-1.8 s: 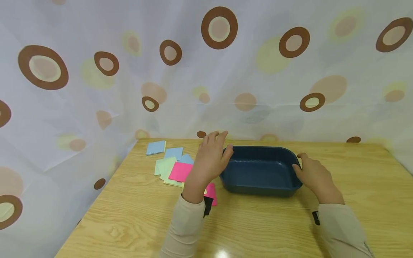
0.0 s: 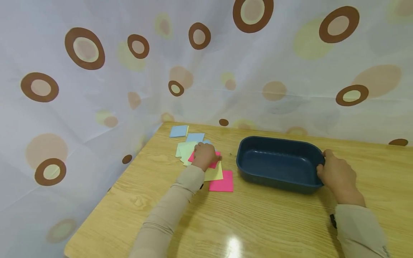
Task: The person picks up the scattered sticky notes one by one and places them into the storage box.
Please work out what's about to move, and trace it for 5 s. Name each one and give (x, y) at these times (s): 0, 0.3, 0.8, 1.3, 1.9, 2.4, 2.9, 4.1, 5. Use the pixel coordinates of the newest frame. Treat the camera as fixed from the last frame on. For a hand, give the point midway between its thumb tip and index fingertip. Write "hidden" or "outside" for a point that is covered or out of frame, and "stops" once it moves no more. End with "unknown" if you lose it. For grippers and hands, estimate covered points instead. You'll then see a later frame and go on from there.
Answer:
pink sticky note pad: (205, 159) (206, 158) (211, 156) (230, 144) (267, 156) (284, 166) (300, 172) stops
left hand: (219, 155) (219, 153) (222, 150) (239, 141) (275, 154) (294, 159) (305, 159) (307, 163) (223, 169)

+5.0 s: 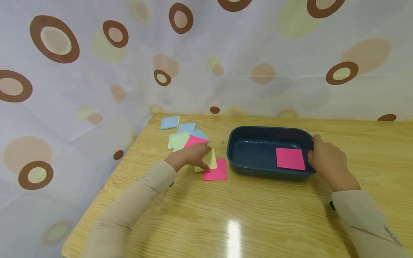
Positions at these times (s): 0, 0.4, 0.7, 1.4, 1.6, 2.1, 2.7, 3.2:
yellow sticky note pad: (207, 161) (207, 161) (208, 161) (246, 137) (276, 145) (294, 154) (296, 159) (295, 158)
left hand: (215, 159) (215, 162) (215, 161) (248, 140) (278, 146) (296, 157) (299, 161) (300, 161)

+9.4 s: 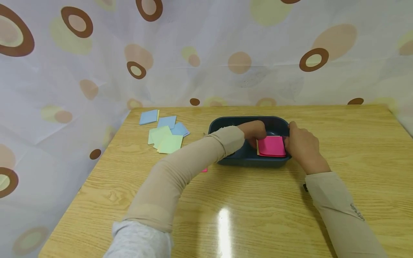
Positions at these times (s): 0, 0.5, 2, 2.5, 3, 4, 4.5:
pink sticky note pad: (205, 170) (205, 170) (205, 170) (195, 161) (195, 163) (178, 160) (202, 139)

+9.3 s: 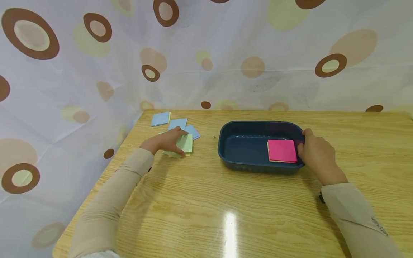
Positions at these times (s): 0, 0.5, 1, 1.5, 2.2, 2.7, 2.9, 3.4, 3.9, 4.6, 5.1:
light green sticky note pad: (183, 143) (192, 130) (247, 130) (278, 145) (284, 150) stops
yellow sticky note pad: (185, 154) (185, 154) (185, 154) (185, 154) (185, 154) (185, 154) (185, 154) (185, 154) (185, 154) (185, 146) (187, 145)
left hand: (193, 143) (202, 131) (254, 131) (282, 147) (288, 152) (289, 152) (289, 151) (242, 129) (192, 145) stops

